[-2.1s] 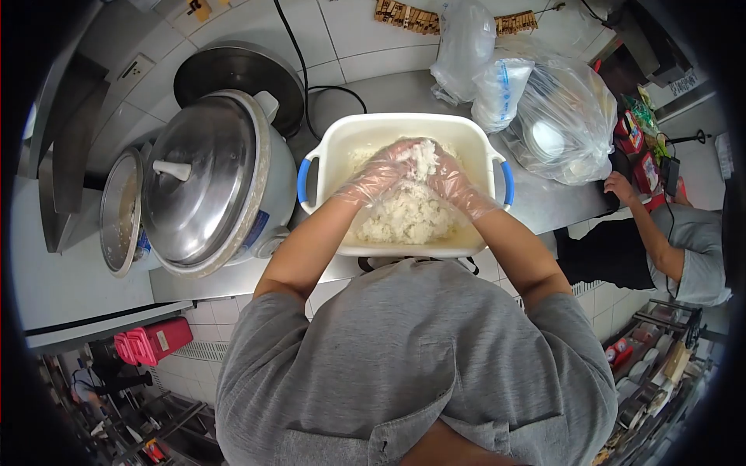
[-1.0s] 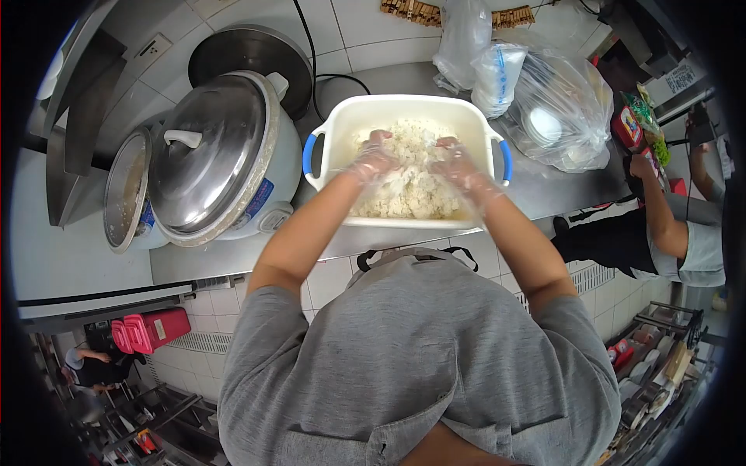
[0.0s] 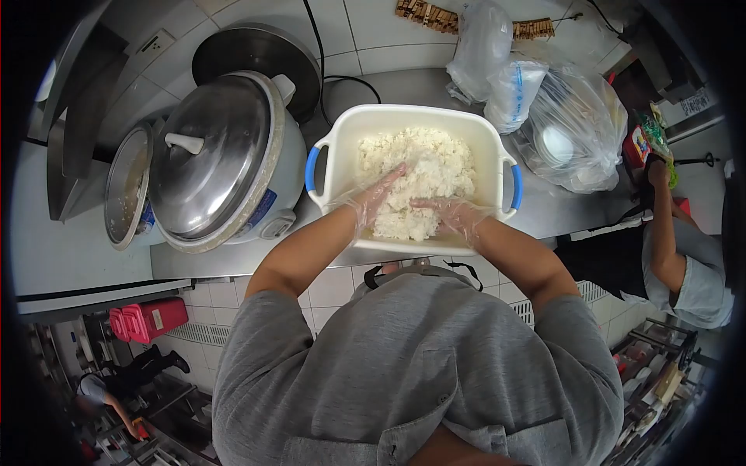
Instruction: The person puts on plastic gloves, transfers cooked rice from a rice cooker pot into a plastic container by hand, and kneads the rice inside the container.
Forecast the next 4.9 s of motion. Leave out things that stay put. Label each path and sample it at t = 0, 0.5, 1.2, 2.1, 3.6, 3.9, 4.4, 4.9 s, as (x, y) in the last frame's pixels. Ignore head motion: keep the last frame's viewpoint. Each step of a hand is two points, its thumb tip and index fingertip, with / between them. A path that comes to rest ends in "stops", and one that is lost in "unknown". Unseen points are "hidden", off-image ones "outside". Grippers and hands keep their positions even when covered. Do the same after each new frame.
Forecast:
left hand: (406, 164)/(402, 172) (420, 174)/(410, 159) (422, 155)/(412, 157) (397, 175)/(391, 132) (388, 207)/(413, 191) (377, 170)/(388, 163) (415, 153)/(406, 160) (413, 176)/(432, 148)
right hand: (409, 206)/(411, 206) (406, 201)/(413, 192) (427, 152)/(433, 143) (454, 169)/(467, 159) (453, 210)/(460, 193) (442, 205)/(459, 187) (430, 201)/(434, 191) (431, 201)/(453, 161)

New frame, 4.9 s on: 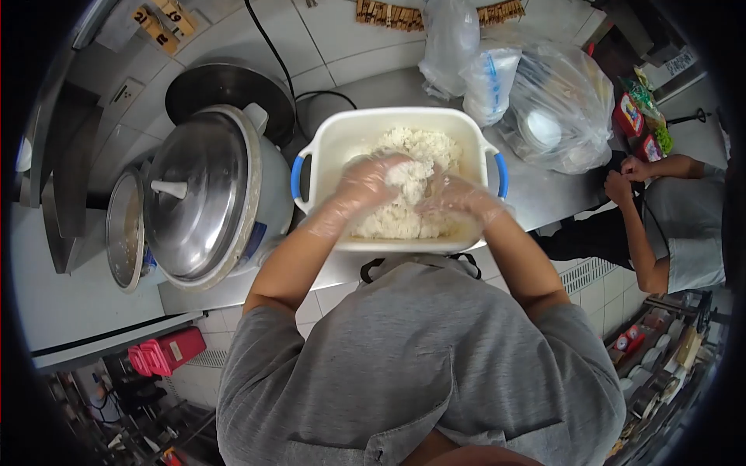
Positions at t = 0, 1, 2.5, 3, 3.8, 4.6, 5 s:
cooked white rice: (406, 184) (399, 184) (405, 188) (401, 191) (410, 186) (406, 194) (397, 197)
left hand: (395, 189)/(411, 158) (425, 216)/(415, 173) (411, 167)/(406, 143) (397, 156)/(383, 150) (419, 177)/(411, 155) (400, 166)/(395, 153) (383, 181)/(386, 153)
right hand: (417, 212)/(436, 165) (403, 222)/(412, 163) (422, 171)/(423, 156) (416, 225)/(434, 171) (405, 202)/(415, 166) (418, 184)/(429, 155) (432, 225)/(421, 163)

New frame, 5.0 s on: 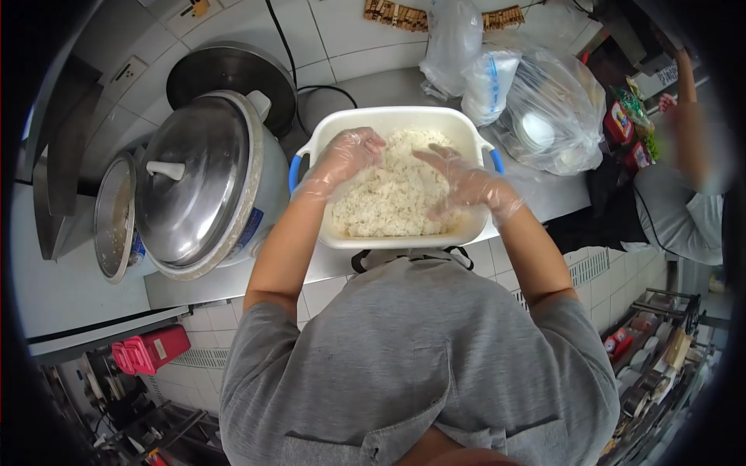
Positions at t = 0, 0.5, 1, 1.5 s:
left hand: (385, 170)/(390, 143) (429, 195)/(440, 178) (415, 161)/(413, 130) (377, 156)/(367, 141)
right hand: (433, 214)/(423, 155) (472, 113)/(428, 129) (440, 134)/(434, 135) (407, 197)/(420, 168)

